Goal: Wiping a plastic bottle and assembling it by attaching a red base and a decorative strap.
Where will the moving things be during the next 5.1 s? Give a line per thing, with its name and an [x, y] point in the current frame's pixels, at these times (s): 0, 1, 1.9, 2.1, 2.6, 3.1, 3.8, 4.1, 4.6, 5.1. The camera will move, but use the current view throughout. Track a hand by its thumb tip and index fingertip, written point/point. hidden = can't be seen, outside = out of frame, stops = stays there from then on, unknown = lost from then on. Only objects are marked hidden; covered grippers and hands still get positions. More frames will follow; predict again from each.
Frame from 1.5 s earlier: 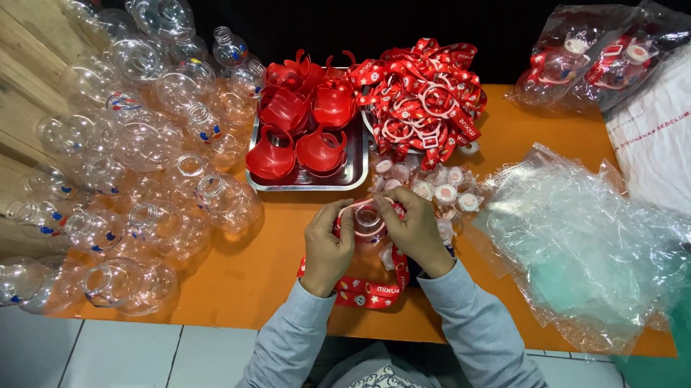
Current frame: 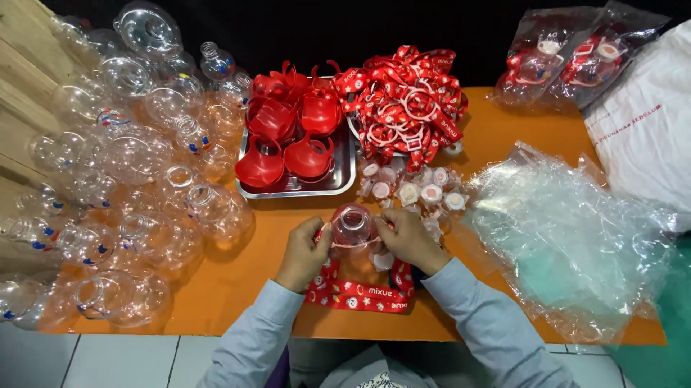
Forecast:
clear and white bottle cap: [382, 260] [382, 260] [382, 260] [382, 260] [382, 257] [378, 260] [351, 215] stops
left hand: [329, 226]/[325, 242] [323, 230]/[318, 212] [367, 242]/[351, 195] [369, 245]/[350, 190] [357, 248]/[343, 200] stops
right hand: [372, 221]/[378, 237] [369, 217]/[370, 224] [374, 219]/[376, 227] [375, 216]/[376, 225] [375, 266]/[379, 256] [375, 278]/[380, 262] [348, 224]/[339, 203] [335, 240]/[344, 188] [343, 233]/[353, 194] [341, 238]/[340, 175]

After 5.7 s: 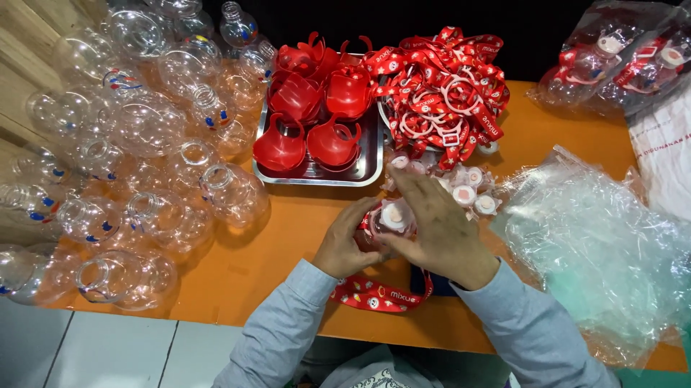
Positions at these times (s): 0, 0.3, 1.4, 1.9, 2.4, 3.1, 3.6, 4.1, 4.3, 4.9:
clear plastic bottle with red holder: [381, 227] [381, 227] [391, 231] [392, 244] [378, 222] stops
red printed strap with ring: [376, 296] [375, 296] [380, 300] [377, 297] [370, 293] [367, 290] [370, 291] [367, 290] [366, 281] [366, 281]
clear and white bottle cap: [394, 217] [394, 215] [391, 196] hidden hidden hidden hidden hidden hidden hidden
left hand: [390, 255]/[378, 202] [394, 255]/[380, 201] [397, 262]/[376, 203] [378, 253]/[363, 224] [350, 199]/[355, 217] [325, 231]/[336, 212] [311, 247]/[323, 218] [301, 226]/[317, 210] [319, 228]/[321, 218] [322, 227]/[317, 242]
right hand: [377, 239]/[386, 166] [381, 229]/[389, 169] [380, 281]/[418, 191] [394, 246]/[400, 216] [402, 199]/[394, 227] [417, 233]/[414, 222] [417, 231]/[416, 221] [420, 233]/[425, 226] stops

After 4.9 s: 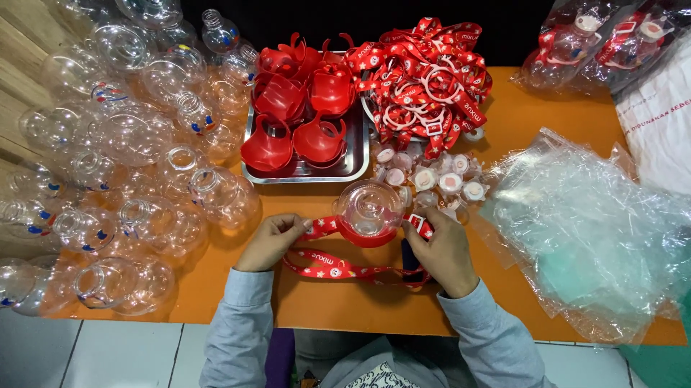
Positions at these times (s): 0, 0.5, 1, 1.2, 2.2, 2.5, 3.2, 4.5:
red printed strap with ring: [356, 272] [367, 268] [379, 261] [381, 262] [307, 241] [306, 244] [375, 276] [378, 280]
left hand: [311, 221]/[307, 236] [316, 234]/[308, 212] [351, 251]/[332, 209] [366, 256]/[339, 205] [384, 238]/[368, 204] [383, 241]/[369, 208] [393, 242]/[373, 203] [390, 251]/[347, 189]
right hand: [402, 221]/[411, 214] [416, 223]/[425, 213] [451, 257]/[469, 242] [445, 263]/[464, 244] [339, 230]/[396, 185] [338, 238]/[410, 183] [354, 255]/[447, 188] [368, 252]/[431, 188]

